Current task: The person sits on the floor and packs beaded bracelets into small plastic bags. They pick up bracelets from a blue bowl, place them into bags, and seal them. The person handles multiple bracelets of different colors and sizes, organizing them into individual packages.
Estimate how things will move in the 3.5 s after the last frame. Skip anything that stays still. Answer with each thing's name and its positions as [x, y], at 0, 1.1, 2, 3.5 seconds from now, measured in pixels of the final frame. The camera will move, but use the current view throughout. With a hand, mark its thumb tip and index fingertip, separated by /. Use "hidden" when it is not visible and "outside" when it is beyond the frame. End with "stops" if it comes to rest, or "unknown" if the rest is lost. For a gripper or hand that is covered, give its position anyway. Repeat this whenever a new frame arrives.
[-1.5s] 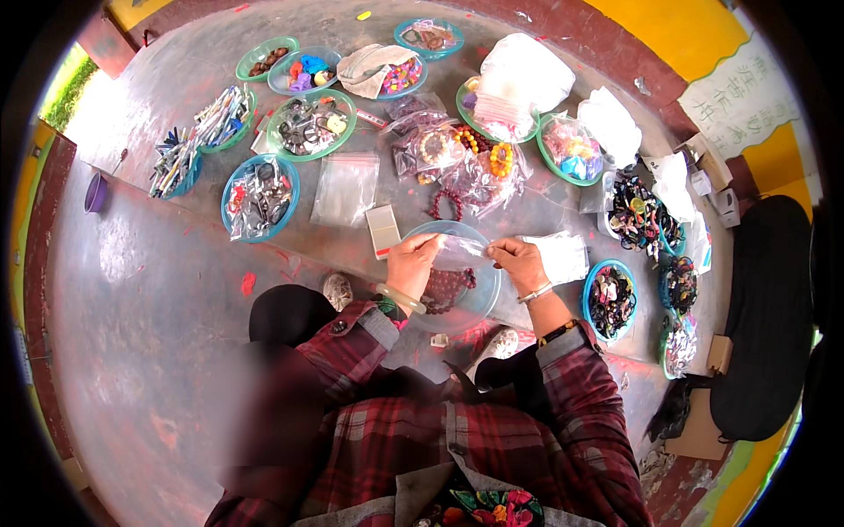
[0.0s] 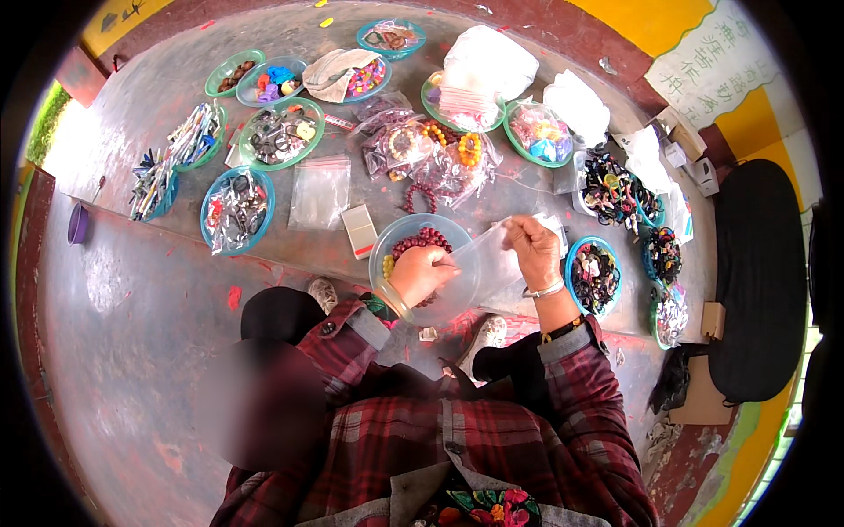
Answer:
clear plastic bag: [493, 263] [531, 242] hidden hidden
left hand: [456, 271]/[451, 272] [440, 251]/[445, 261] [450, 265]/[454, 272] [429, 239]/[428, 236]
right hand: [505, 227]/[505, 225] [568, 217]/[572, 210] [449, 175]/[451, 160] [453, 237]/[452, 219]

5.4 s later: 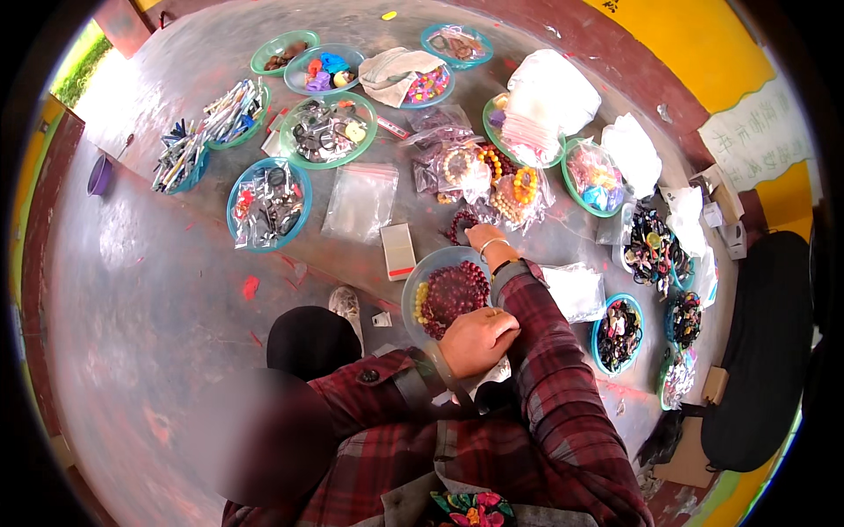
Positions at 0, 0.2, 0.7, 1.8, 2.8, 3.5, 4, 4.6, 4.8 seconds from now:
clear plastic bag: [460, 166] [460, 166] [460, 166] [495, 258] [498, 345] [473, 329] [484, 335] [512, 350] [518, 365]
cream bead bracelet: [458, 165] [458, 165] [458, 165] [501, 254] [480, 309] [463, 291] [459, 301] [456, 294] [456, 294]
left hand: [518, 334]/[514, 329] [517, 335]/[513, 330] [514, 335]/[510, 329] [474, 294]/[466, 276] [479, 317]/[482, 307] [468, 298]/[467, 289] [464, 280]/[467, 279] [461, 271]/[471, 277] [460, 268]/[470, 277]
right hand: [464, 230]/[473, 235] [481, 214]/[486, 217] [470, 230]/[472, 208] [522, 233]/[513, 232] [501, 307]/[493, 296] [483, 286]/[481, 280] [493, 295]/[494, 287] [528, 272]/[521, 273] [533, 269]/[528, 276]

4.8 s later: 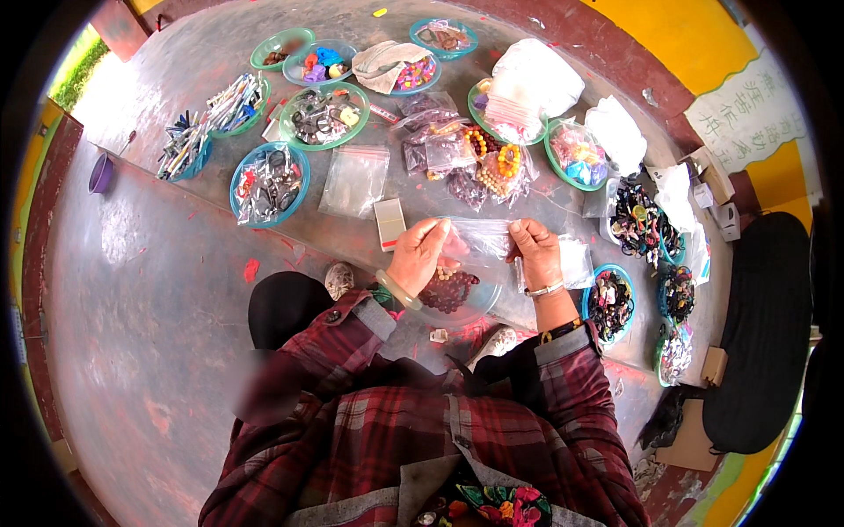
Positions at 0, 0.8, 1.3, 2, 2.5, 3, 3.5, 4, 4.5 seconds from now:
clear plastic bag: [476, 241] [461, 228] [493, 264] [573, 255] [563, 255] [553, 246] stops
clear plastic bag: [448, 152] [448, 152] [448, 152] [448, 152] [448, 152] [448, 152] [448, 152] [449, 150] [489, 198]
dark brown bead bracelet: [448, 152] [448, 152] [448, 152] [448, 152] [448, 152] [448, 152] [448, 152] [449, 150] [489, 198]
left hand: [445, 223]/[455, 234] [404, 199]/[418, 205] [472, 268]/[469, 264] [463, 264]/[461, 264] [467, 269]/[464, 268] [468, 272]/[465, 271] [470, 271]/[468, 271] [464, 265]/[463, 265] [437, 228]/[459, 250]
right hand: [514, 225]/[510, 233] [516, 238]/[515, 230] [502, 260]/[500, 254] [590, 242]/[586, 246] [584, 254]/[589, 254] [539, 267]/[553, 253] [490, 190]/[488, 197] [469, 159]/[468, 164] [527, 187]/[499, 171]

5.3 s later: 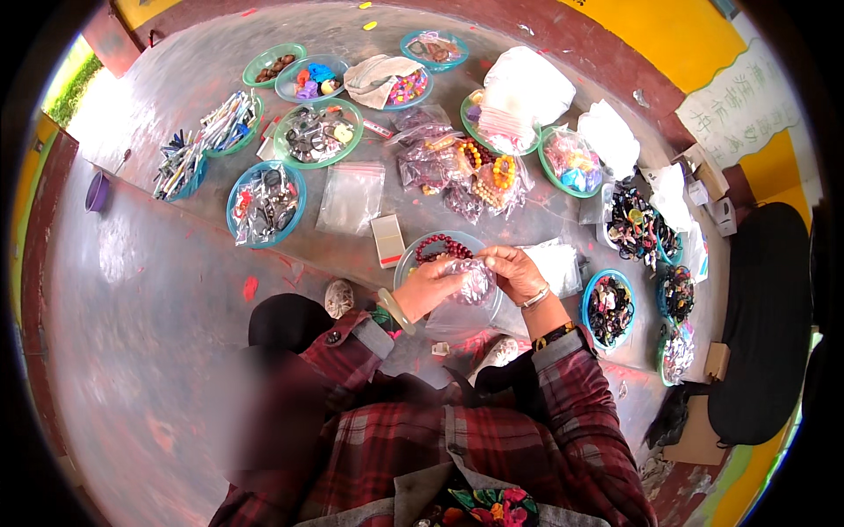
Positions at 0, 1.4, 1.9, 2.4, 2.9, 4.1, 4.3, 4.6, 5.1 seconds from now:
clear plastic bag: [470, 282] [483, 275] [486, 258] [488, 266] [489, 243] [550, 269] stops
amber bead bracelet: [504, 171] [504, 171] [504, 171] [504, 171] [504, 171] [504, 171] [504, 171] [504, 176] [523, 206]
tan wooden bead strand: [491, 188] [491, 188] [491, 188] [491, 188] [491, 188] [491, 188] [491, 188] [490, 192] [514, 219]
clear plastic bag: hidden hidden hidden hidden hidden [492, 190] [492, 190] [490, 194] [516, 221]
left hand: [463, 275]/[471, 268] [462, 274]/[459, 268] [432, 236]/[438, 243] [442, 240]/[450, 248] [442, 247]/[449, 253] [461, 265]/[468, 273] [462, 268]/[469, 276] [463, 278]/[470, 284] [466, 277]/[473, 284]
right hand: [492, 257]/[481, 251] [512, 244]/[509, 242] [534, 234]/[524, 239] [530, 233]/[526, 244] [540, 228]/[532, 241] [544, 217]/[546, 215] [512, 187]/[524, 186] [501, 182]/[514, 184] [523, 196]/[524, 199]

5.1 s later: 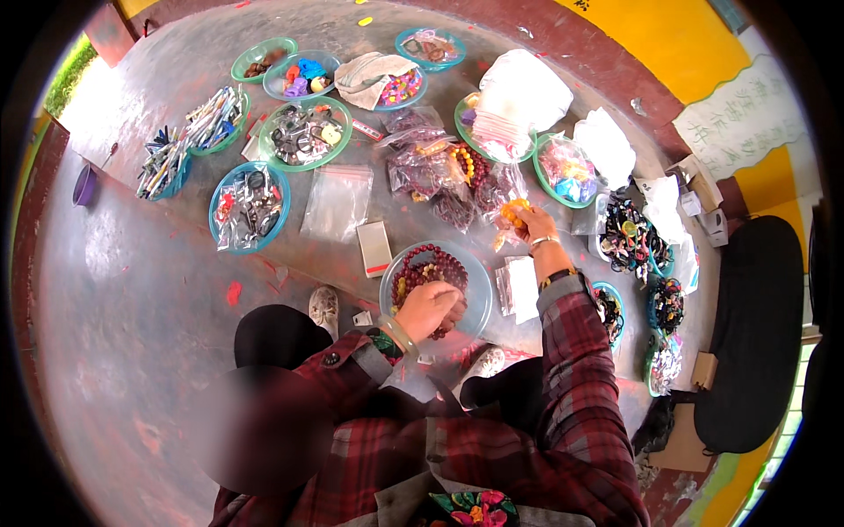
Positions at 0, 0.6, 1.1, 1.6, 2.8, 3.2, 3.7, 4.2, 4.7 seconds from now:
amber bead bracelet: [516, 217] [469, 277] [456, 291] [444, 312] stops
tan wooden bead strand: [506, 232] [430, 276] [387, 252] [426, 265] [405, 260] [412, 264] [416, 264] [434, 273] [421, 269]
clear plastic bag: [508, 235] [439, 285] [402, 259] [429, 269] [419, 265] [421, 268] [423, 268] [439, 275] [428, 271]
clear plastic bag: hidden hidden hidden [447, 278] [480, 263] [486, 279] [497, 274] hidden hidden
reddish-brown bead bracelet: hidden hidden [419, 265] [445, 276] [487, 275] hidden hidden hidden hidden
left hand: [455, 293]/[462, 299] [436, 274]/[442, 253] [404, 267]/[402, 240] [427, 271]/[431, 251] [397, 252]/[405, 237] [400, 253]/[410, 240] [406, 258]/[415, 246] [419, 264]/[432, 247] [412, 262]/[420, 254]
right hand: [516, 206]/[516, 209] [488, 281]/[478, 266] [460, 293]/[457, 285] [441, 300]/[460, 252] [513, 253]/[483, 253] [481, 267]/[467, 269] [492, 266]/[488, 258] [452, 296]/[462, 271] [463, 289]/[463, 279]

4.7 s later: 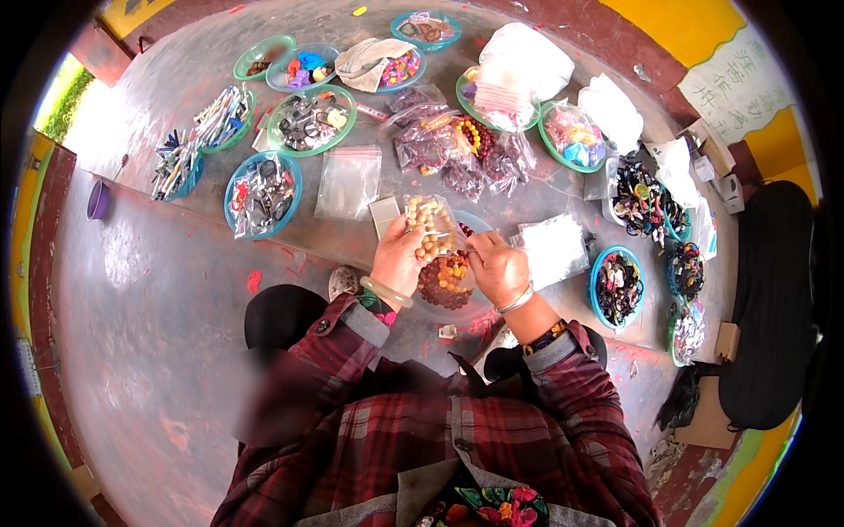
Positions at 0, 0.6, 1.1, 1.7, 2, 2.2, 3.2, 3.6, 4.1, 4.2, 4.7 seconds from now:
tan wooden bead strand: [427, 227] [438, 250] [441, 268] [435, 279] [439, 284] [441, 287] [465, 258] [466, 267] [455, 279] stops
clear plastic bag: [435, 229] [441, 250] [445, 268] [438, 277] [440, 280] [441, 281] [468, 255] [476, 263] [511, 276] [503, 264] [483, 255]
left hand: [421, 227]/[429, 219] [433, 237]/[434, 238] [424, 233]/[428, 233] [414, 259]/[413, 244] [415, 268]/[412, 259] [427, 271]/[421, 268] [439, 227]/[442, 239] [439, 228]/[439, 237] [476, 257]/[484, 240] [465, 244]/[469, 240] [458, 231]/[468, 231]
right hand: [474, 252]/[474, 242] [455, 265]/[456, 246] [475, 242]/[471, 240] [470, 271]/[469, 273] [474, 277]/[476, 279] [480, 280]/[482, 280] [483, 250]/[479, 250] [490, 247]/[488, 248] [521, 240]/[514, 246] [526, 221]/[514, 231] [525, 205]/[506, 227]

